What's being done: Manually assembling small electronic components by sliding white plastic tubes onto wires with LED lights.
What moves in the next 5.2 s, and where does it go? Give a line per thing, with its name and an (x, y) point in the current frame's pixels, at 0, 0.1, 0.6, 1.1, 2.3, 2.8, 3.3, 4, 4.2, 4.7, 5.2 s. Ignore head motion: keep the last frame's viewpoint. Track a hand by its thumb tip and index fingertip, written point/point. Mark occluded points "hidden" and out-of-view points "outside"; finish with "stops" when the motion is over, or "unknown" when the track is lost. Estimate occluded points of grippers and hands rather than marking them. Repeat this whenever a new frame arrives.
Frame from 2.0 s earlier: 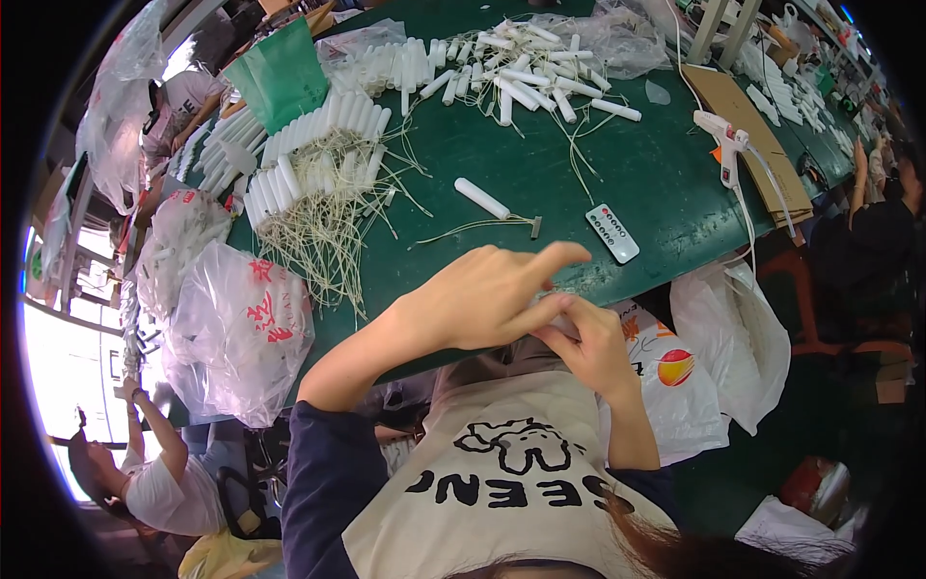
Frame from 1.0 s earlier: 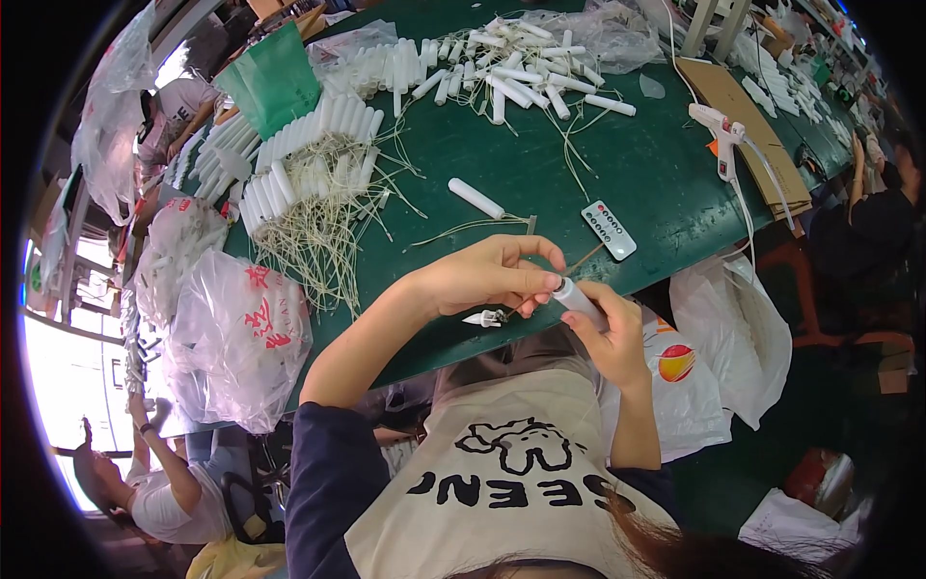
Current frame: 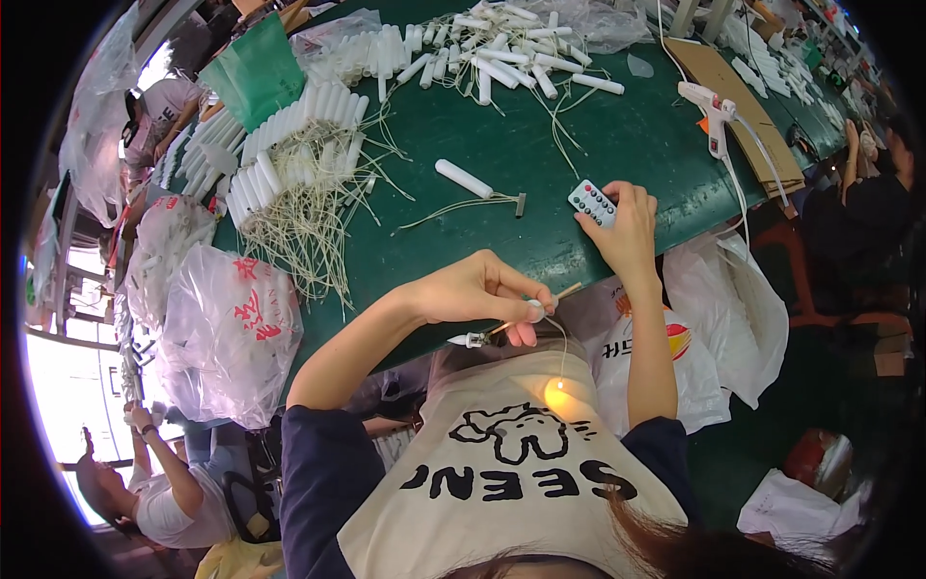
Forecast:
white LED candle tube with wire: (538, 310) (538, 305) (542, 315) (547, 321) (560, 279) (597, 273) (575, 275) (537, 275) (456, 258) (249, 177) (245, 179)
small remote control: (593, 204) (595, 209) (636, 251) (635, 249) (612, 198) stops
thin brass rod with white flame tip: (517, 317) (517, 316) (523, 324) (525, 336) (518, 291) (526, 239) (490, 256) stops
pair of yellow batteries: hidden hidden hidden hidden hidden hidden hidden (488, 261) (417, 239) hidden hidden
left hand: (534, 317)/(547, 318) (536, 313)/(548, 313) (541, 320)/(552, 318) (542, 332)/(552, 332) (543, 279)/(557, 275) (524, 237)/(517, 226) (553, 233)/(557, 274) (530, 282)/(533, 255) (458, 249)/(453, 232) (297, 133)/(271, 158) (293, 135)/(262, 143)
right hand: (588, 212)/(608, 193) (587, 214)/(605, 194) (636, 231)/(628, 237) (636, 219)/(632, 245) (555, 307)/(550, 276) (595, 281)/(594, 261) (589, 280)/(573, 256) (522, 292)/(559, 234) (509, 301)/(549, 234) (574, 256)/(577, 226) (565, 222)/(564, 203)

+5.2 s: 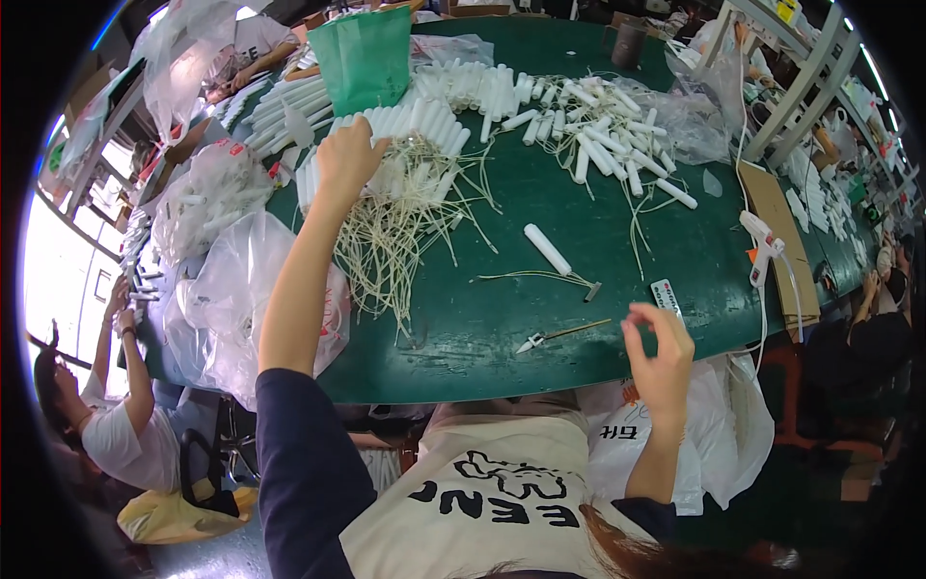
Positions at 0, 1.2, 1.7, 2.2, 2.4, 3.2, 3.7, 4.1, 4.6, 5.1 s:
white LED candle tube with wire: (634, 178) (630, 184) (684, 137) (828, 264) (772, 375) (603, 405) (598, 394) (592, 388) (581, 386) (606, 379)
thin brass rod with white flame tip: (560, 333) (560, 333) (560, 333) (560, 333) (560, 333) (560, 333) (560, 333) (560, 333) (560, 333) (579, 325)
pair of yellow batteries: hidden (474, 243) (479, 248) (502, 266) (531, 287) (584, 372) (592, 354) hidden hidden hidden
left hand: (395, 140)/(360, 133) (481, 253)/(492, 251) (475, 249)/(491, 243) (504, 251)/(520, 246) (527, 278)/(546, 251) (567, 377)/(608, 363) (582, 350)/(610, 329) (582, 370)/(624, 338) (596, 366)/(608, 341) (577, 333)/(570, 319)
right hand: (632, 321)/(638, 305) (626, 199)/(628, 189) (706, 143)/(699, 141) (866, 291)/(847, 237) (808, 407)/(778, 331) (570, 413)/(582, 380) (576, 404)/(595, 376) (572, 396)/(591, 374) (575, 390)/(592, 370) (586, 385)/(607, 364)

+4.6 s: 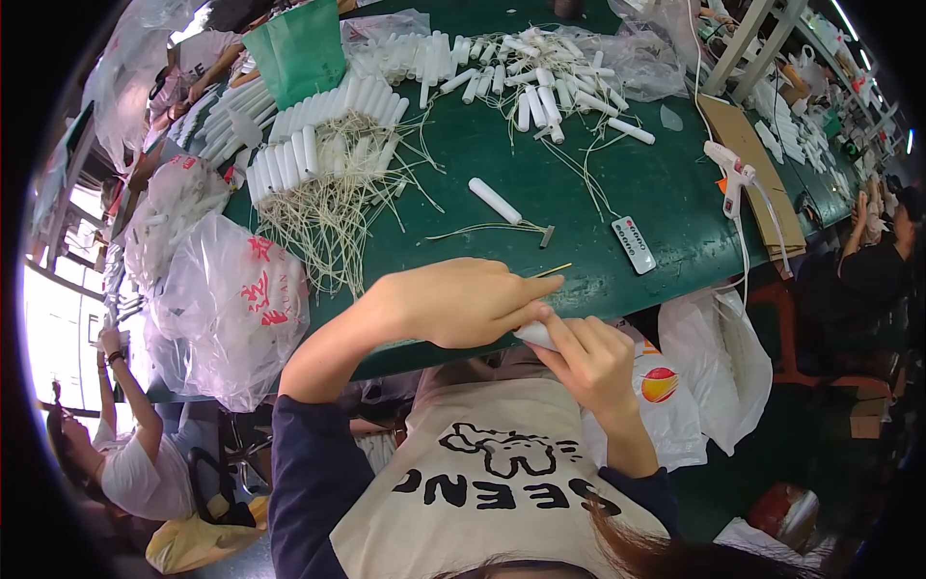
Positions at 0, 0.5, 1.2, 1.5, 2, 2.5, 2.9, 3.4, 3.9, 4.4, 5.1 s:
white LED candle tube with wire: (538, 336) (569, 327) (572, 329) (572, 326) (572, 333) (573, 331) (565, 338) (559, 350) (553, 346) (556, 360) (553, 356)
small remote control: (632, 245) (632, 245) (632, 245) (632, 245) (632, 245) (632, 245) (632, 245) (632, 238) (639, 256) (640, 294) (635, 270)
thin brass rod with white flame tip: (548, 272) (540, 275) (538, 330) (527, 325) (543, 329) (517, 329) (539, 334) (535, 352) (531, 349) (533, 365) (530, 361)
left hand: (547, 312)/(562, 284) (537, 283)/(527, 269) (565, 316)/(573, 316) (562, 312)/(579, 309) (562, 321)/(573, 319) (560, 318)/(579, 304) (558, 328)/(571, 340) (554, 348)/(561, 359) (547, 345)/(550, 355) (552, 361)/(563, 368) (551, 357)/(562, 367)
right hand: (538, 342)/(549, 317) (551, 336)/(569, 311) (554, 341)/(572, 319) (551, 342)/(568, 317) (549, 341)/(573, 326) (549, 344)/(570, 325) (549, 354)/(566, 334) (625, 241)/(643, 234) (628, 246)/(641, 233) (646, 266)/(632, 282) (639, 248)/(632, 262)

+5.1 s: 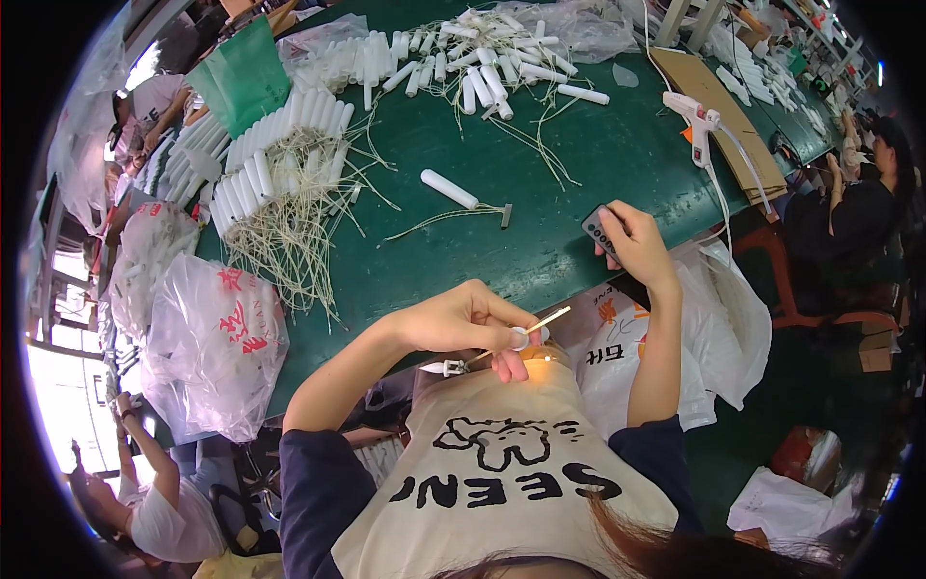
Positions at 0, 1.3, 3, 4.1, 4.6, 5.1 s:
white LED candle tube with wire: (527, 337) (529, 330) (535, 281) (424, 237) (268, 123) hidden
small remote control: (603, 234) (608, 191) (614, 204) stops
thin brass rod with white flame tip: (498, 347) (498, 344) (460, 249) stops
left hand: (524, 340)/(539, 347) (523, 333)/(538, 339) (512, 228)/(532, 270) (415, 224)/(423, 229) (286, 112)/(264, 126) (290, 106)/(277, 123)
right hand: (605, 211)/(601, 227) (608, 183)/(619, 188) (553, 289)/(549, 263) (492, 320)/(510, 254) (546, 291)/(550, 276) (551, 291)/(555, 281)

